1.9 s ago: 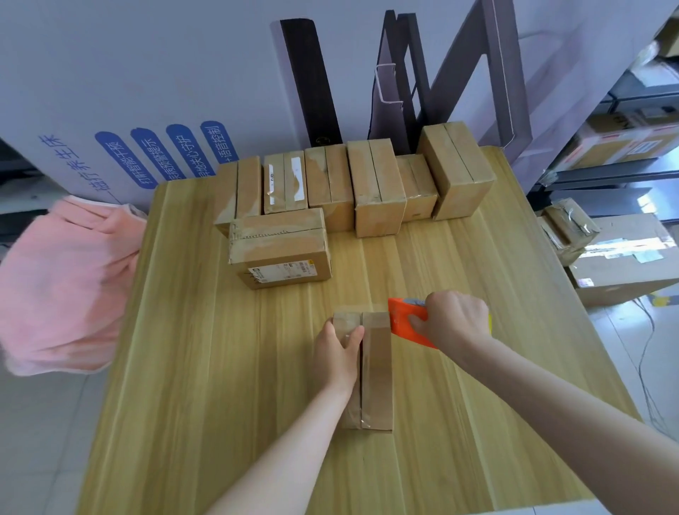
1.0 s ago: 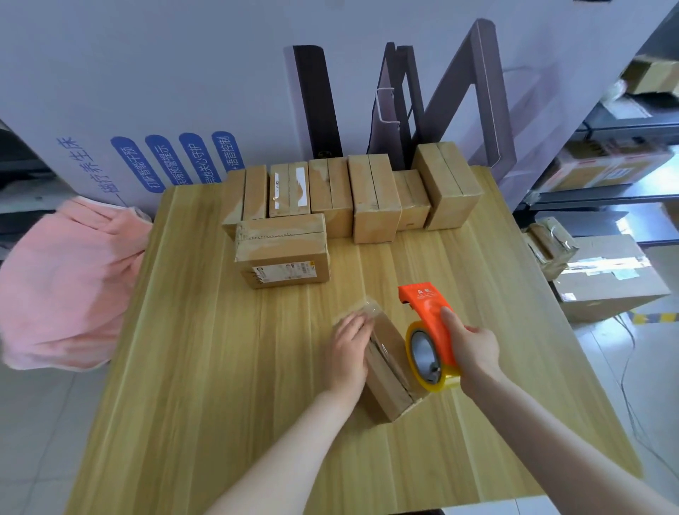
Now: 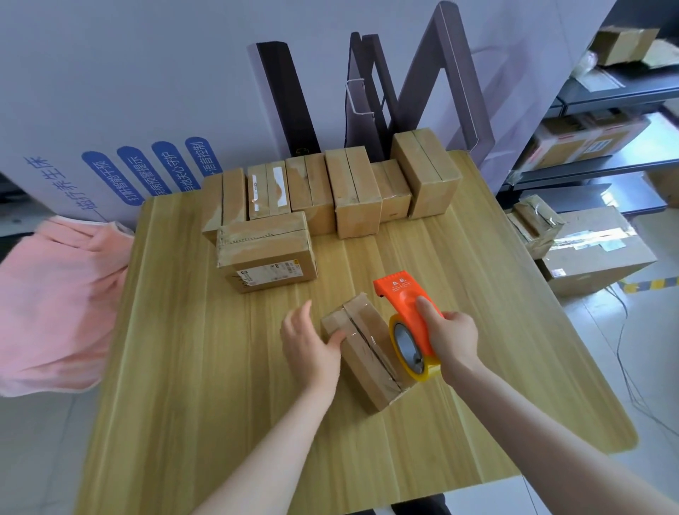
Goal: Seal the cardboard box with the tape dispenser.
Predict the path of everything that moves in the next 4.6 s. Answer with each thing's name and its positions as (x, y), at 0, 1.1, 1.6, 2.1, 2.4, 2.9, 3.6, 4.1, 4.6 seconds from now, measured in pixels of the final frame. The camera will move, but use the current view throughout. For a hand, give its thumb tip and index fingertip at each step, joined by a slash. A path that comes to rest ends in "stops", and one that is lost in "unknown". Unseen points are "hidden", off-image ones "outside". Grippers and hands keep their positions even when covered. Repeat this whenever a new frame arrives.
small brown cardboard box: (368, 353) (362, 364) (352, 356) (341, 358) (341, 358) (341, 358) (341, 358) (341, 358) (348, 357)
orange tape dispenser: (410, 324) (402, 326) (399, 306) (399, 274) (393, 272) (391, 278) (470, 332) (452, 340) (427, 329)
left hand: (344, 328)/(308, 303) (344, 316)/(343, 308) (308, 349)/(302, 357) (319, 211)/(345, 232) (327, 217)/(344, 236) (328, 224)/(331, 237) (289, 261)/(292, 255) (330, 289)/(331, 288) (329, 297)/(306, 287)
right hand: (421, 296)/(422, 329) (414, 303)/(415, 337) (410, 291)/(409, 318) (412, 259)/(416, 281) (407, 262)/(412, 282) (405, 265)/(404, 280) (476, 323)/(484, 338) (447, 322)/(466, 337) (424, 313)/(445, 327)

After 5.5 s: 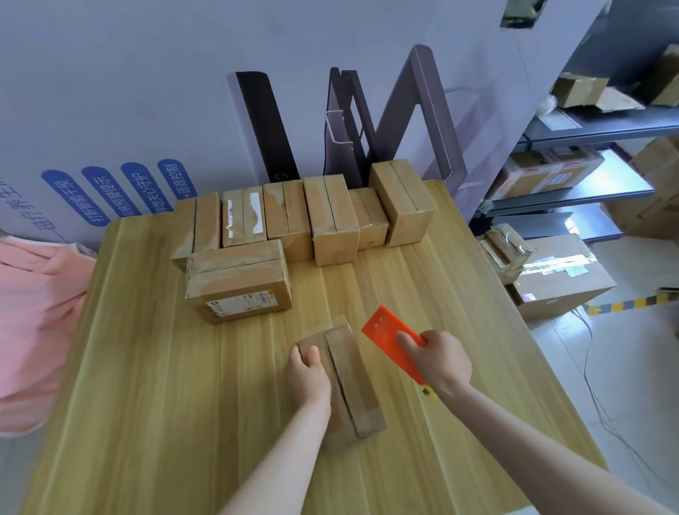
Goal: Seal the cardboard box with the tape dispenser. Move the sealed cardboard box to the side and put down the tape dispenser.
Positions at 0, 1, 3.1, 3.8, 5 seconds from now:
small brown cardboard box: (344, 383) (361, 394) (353, 397) (365, 334) (347, 261)
orange tape dispenser: (399, 346) (391, 352) (388, 356) (431, 314) (397, 301)
left hand: (307, 347)/(292, 344) (332, 352)/(336, 328) (330, 339)/(332, 332) (320, 314)/(301, 313) (348, 308)/(334, 282)
right hand: (402, 330)/(418, 358) (402, 333)/(402, 366) (398, 338)/(395, 367) (444, 296)/(440, 324) (410, 313)/(399, 302)

